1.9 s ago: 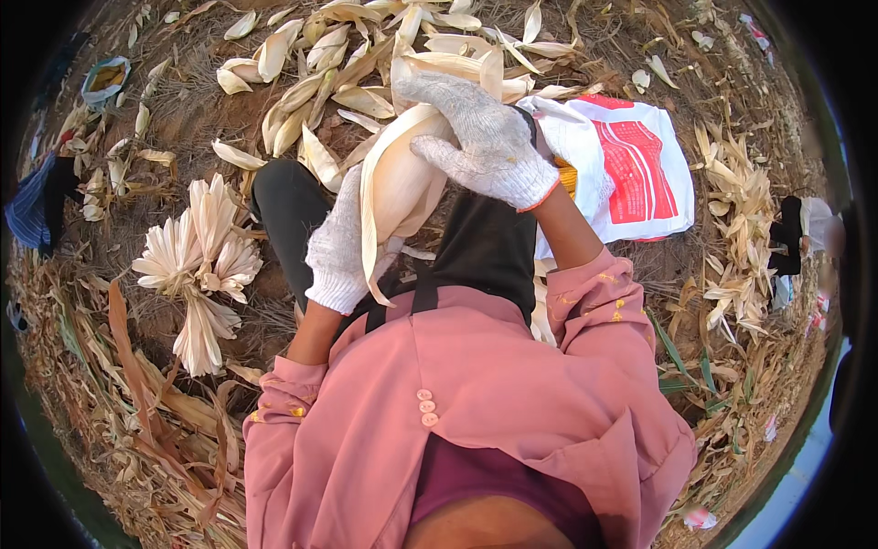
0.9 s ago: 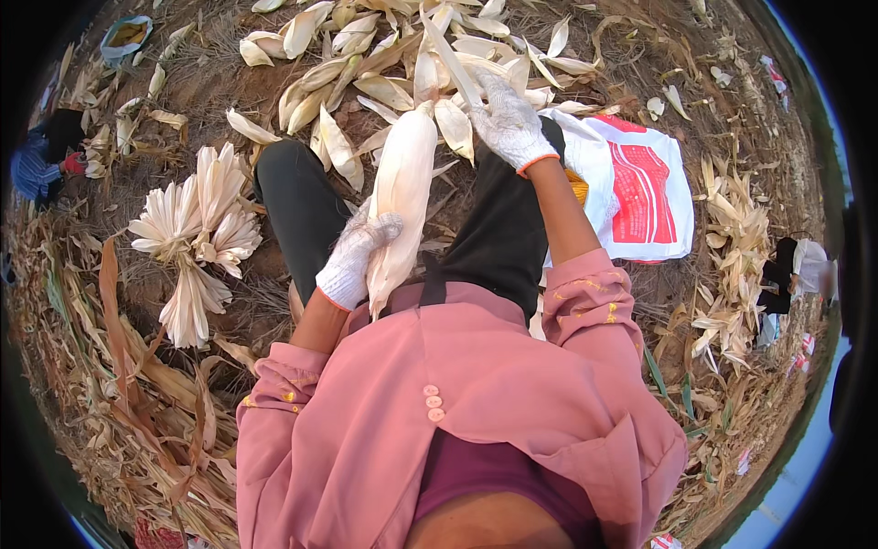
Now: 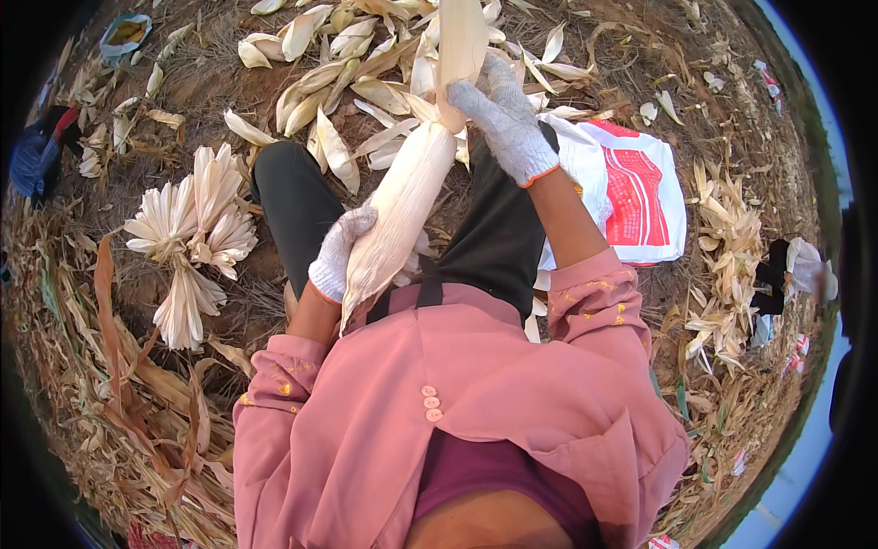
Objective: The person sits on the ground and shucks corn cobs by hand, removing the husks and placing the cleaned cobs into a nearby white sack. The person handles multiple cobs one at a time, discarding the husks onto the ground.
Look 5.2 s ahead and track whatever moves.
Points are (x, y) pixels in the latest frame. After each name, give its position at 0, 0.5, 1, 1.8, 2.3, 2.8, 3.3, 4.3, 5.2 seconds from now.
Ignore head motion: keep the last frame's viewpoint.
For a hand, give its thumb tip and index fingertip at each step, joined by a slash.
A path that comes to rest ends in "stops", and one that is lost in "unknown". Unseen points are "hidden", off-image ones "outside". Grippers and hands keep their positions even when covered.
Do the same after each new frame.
yellow corn cob: (401, 209) (418, 215) (386, 200) (369, 160) (370, 153) (368, 158) (362, 160) (377, 177) (401, 198)
long pale husk leaf: (461, 55) (509, 49) (523, 72) hidden hidden hidden hidden hidden hidden
left hand: (370, 219)/(413, 207) (420, 234)/(425, 212) (369, 201)/(410, 195) (357, 140)/(380, 140) (357, 145)/(370, 137) (349, 146)/(363, 136) (343, 140)/(360, 133) (359, 141)/(386, 141) (404, 209)/(413, 164)
right hand: (449, 97)/(460, 58) (475, 73)/(452, 80) (510, 99)/(481, 70) (565, 282)/(575, 275) (387, 181)/(398, 161) (397, 172)/(403, 157) (401, 189)/(399, 176) (414, 197)/(413, 186) (450, 137)/(447, 123)

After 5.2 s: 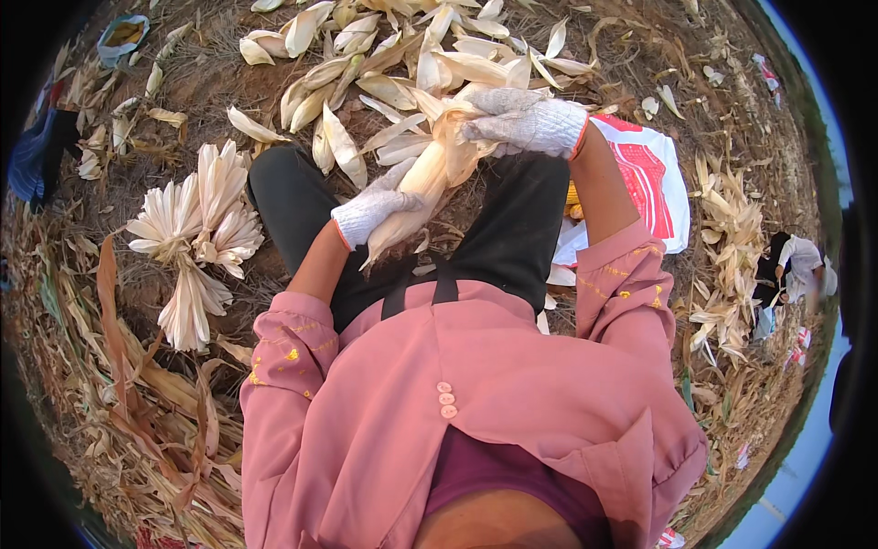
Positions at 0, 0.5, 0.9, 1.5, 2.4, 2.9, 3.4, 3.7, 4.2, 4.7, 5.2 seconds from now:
yellow corn cob: (416, 192) (365, 185) (367, 187) (340, 184) (378, 215) (376, 232) (374, 246) (390, 245) (415, 221) (443, 224) (371, 151)
bunch of pale husk leaves: (456, 130) (406, 70) (412, 73) (290, 47) (432, 104) (460, 53) (350, 158) (340, 174) (521, 54) (638, 128) (547, 284)
left hand: (420, 203)/(426, 158) (365, 181)/(378, 169) (367, 185)/(371, 161) (318, 185)/(362, 166) (372, 239)/(377, 176) (362, 220)/(390, 205) (351, 203)/(393, 209) (387, 216)/(418, 224) (400, 217)/(436, 226) (407, 225)/(459, 242) (342, 136)/(387, 138)
right hand: (468, 130)/(462, 117) (551, 23)/(548, 17) (417, 144)/(445, 103) (450, 185)/(440, 166) (418, 129)/(407, 111) (459, 67)/(441, 74) (411, 179)/(424, 110) (395, 179)/(387, 129) (484, 82)/(470, 90) (604, 105)/(597, 112) (556, 320)/(568, 308)

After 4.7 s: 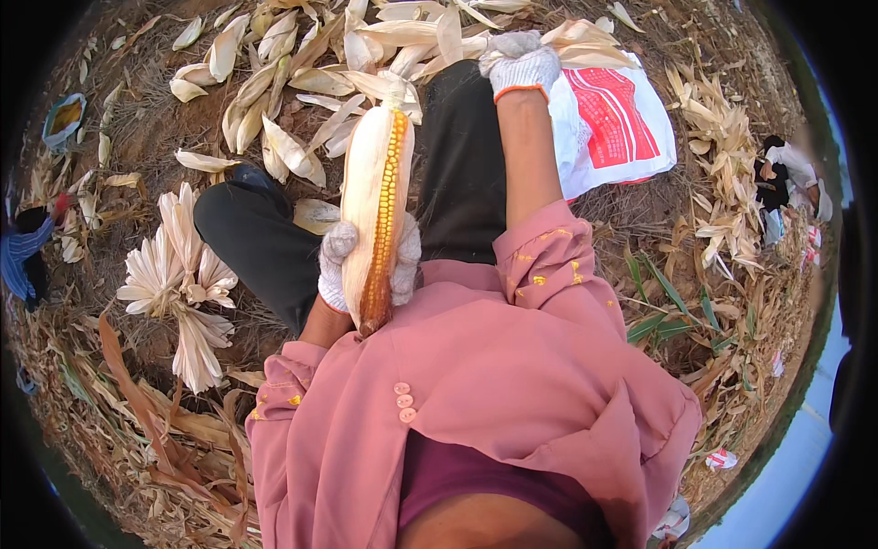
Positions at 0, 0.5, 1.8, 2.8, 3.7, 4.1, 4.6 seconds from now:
yellow corn cob: (377, 213) (293, 160) (245, 54) (265, 65) (247, 67) (244, 61) (251, 64)
bunch of pale husk leaves: (583, 48) (534, 233) hidden hidden hidden hidden hidden
pair of broad inner husk leaves: hidden hidden hidden (281, 19) outside (211, 3) (213, 6)
left hand: (337, 227)/(403, 225) (255, 159)/(310, 139) (227, 40)/(229, 35) (234, 33)/(253, 29) (216, 38)/(259, 28) (212, 42)/(237, 36) (220, 43)/(240, 37)
right hand: (539, 33)/(532, 42) (551, 270)/(562, 253) (273, 54)/(279, 41) (313, 11)/(308, 4) (333, 0)/outside (273, 61)/(288, 58) (293, 66)/(298, 61)

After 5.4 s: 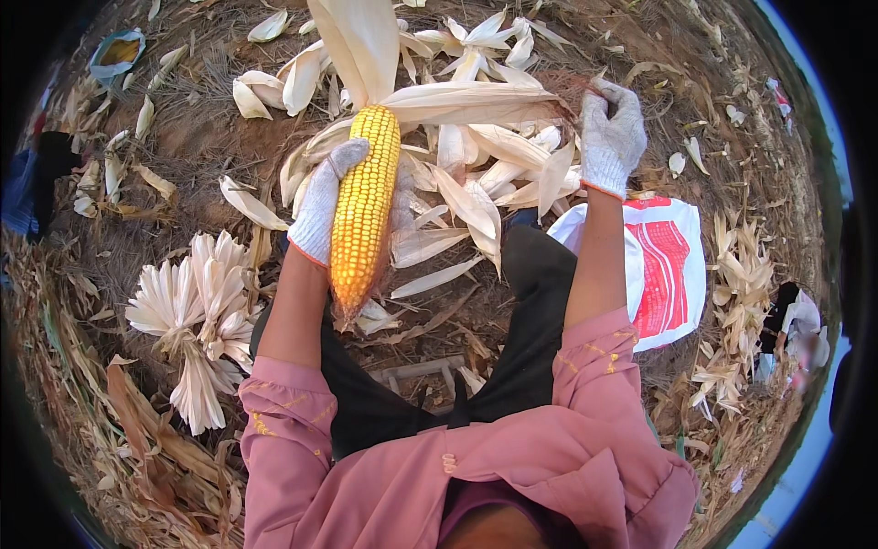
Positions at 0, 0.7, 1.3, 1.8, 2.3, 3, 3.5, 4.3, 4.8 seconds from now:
yellow corn cob: (364, 206) (349, 192) (387, 191) (432, 233) (454, 231) (441, 240) (447, 237) (391, 177) (419, 175)
pair of broad inner husk leaves: (384, 69) (350, 57) (393, 56) (437, 108) (480, 97) (436, 73) (573, 72) hidden hidden
left hand: (361, 142)/(391, 146) (321, 125)/(374, 119) (364, 124)/(419, 131) (430, 153)/(465, 172) (437, 165)/(496, 195) (452, 174)/(464, 180) (432, 170)/(480, 196) (357, 128)/(384, 131) (383, 133)/(398, 128)
right hand: (594, 95)/(601, 89) (479, 130)/(472, 110) (470, 136)/(477, 122) (462, 125)/(459, 99) (544, 86)/(520, 86) (447, 127)/(468, 93) (535, 84)/(527, 92) (539, 426)/(554, 411) (456, 246)/(487, 196)

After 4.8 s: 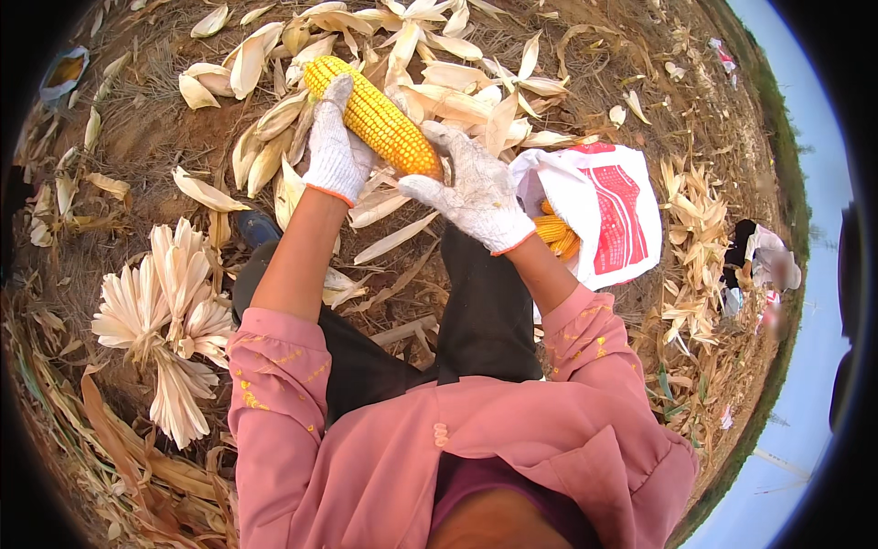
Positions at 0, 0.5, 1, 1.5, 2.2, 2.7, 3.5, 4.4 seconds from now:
yellow corn cob: (376, 118) (452, 67) (338, 79) (272, 96) (277, 92) (302, 87) (289, 88) (359, 61)
left hand: (342, 80)/(353, 80) (406, 107)/(409, 97) (341, 66)/(346, 62) (262, 78)/(267, 80) (245, 78)/(267, 79) (265, 75)/(290, 76) (258, 76)/(289, 72) (354, 61)/(356, 57)
right hand: (420, 174)/(443, 127) (477, 87)/(443, 94) (361, 126)/(373, 100) (360, 100)/(365, 83) (381, 117)/(390, 109) (351, 112)/(360, 89) (413, 90)/(413, 81) (381, 80)/(370, 76)

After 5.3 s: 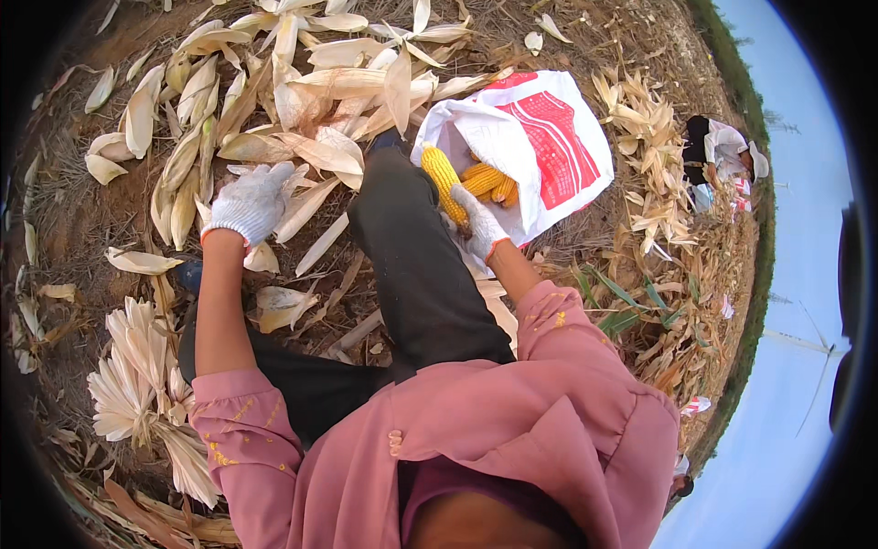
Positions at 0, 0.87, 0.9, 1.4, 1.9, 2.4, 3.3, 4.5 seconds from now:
corn ear in pale husk: (114, 145) (114, 145) (114, 145) (114, 145) (114, 145) (117, 150) (154, 232) (149, 226)
corn ear in cream husk: hidden hidden hidden hidden hidden (183, 98) (183, 98) (150, 128)
left hand: (279, 190)/(287, 170) (353, 262)/(352, 254) (354, 268)/(353, 256) (374, 253)/(360, 239) (266, 244)/(256, 232) (182, 239)/(167, 221) (154, 240)/(144, 218) (158, 230)/(151, 216)
right hand: (456, 189)/(446, 194) (275, 156)/(259, 145) (264, 175)/(246, 169) (260, 217)/(260, 216) (162, 121)/(160, 116) (132, 161)/(127, 133) (197, 197)/(205, 196) (151, 130)/(148, 122)

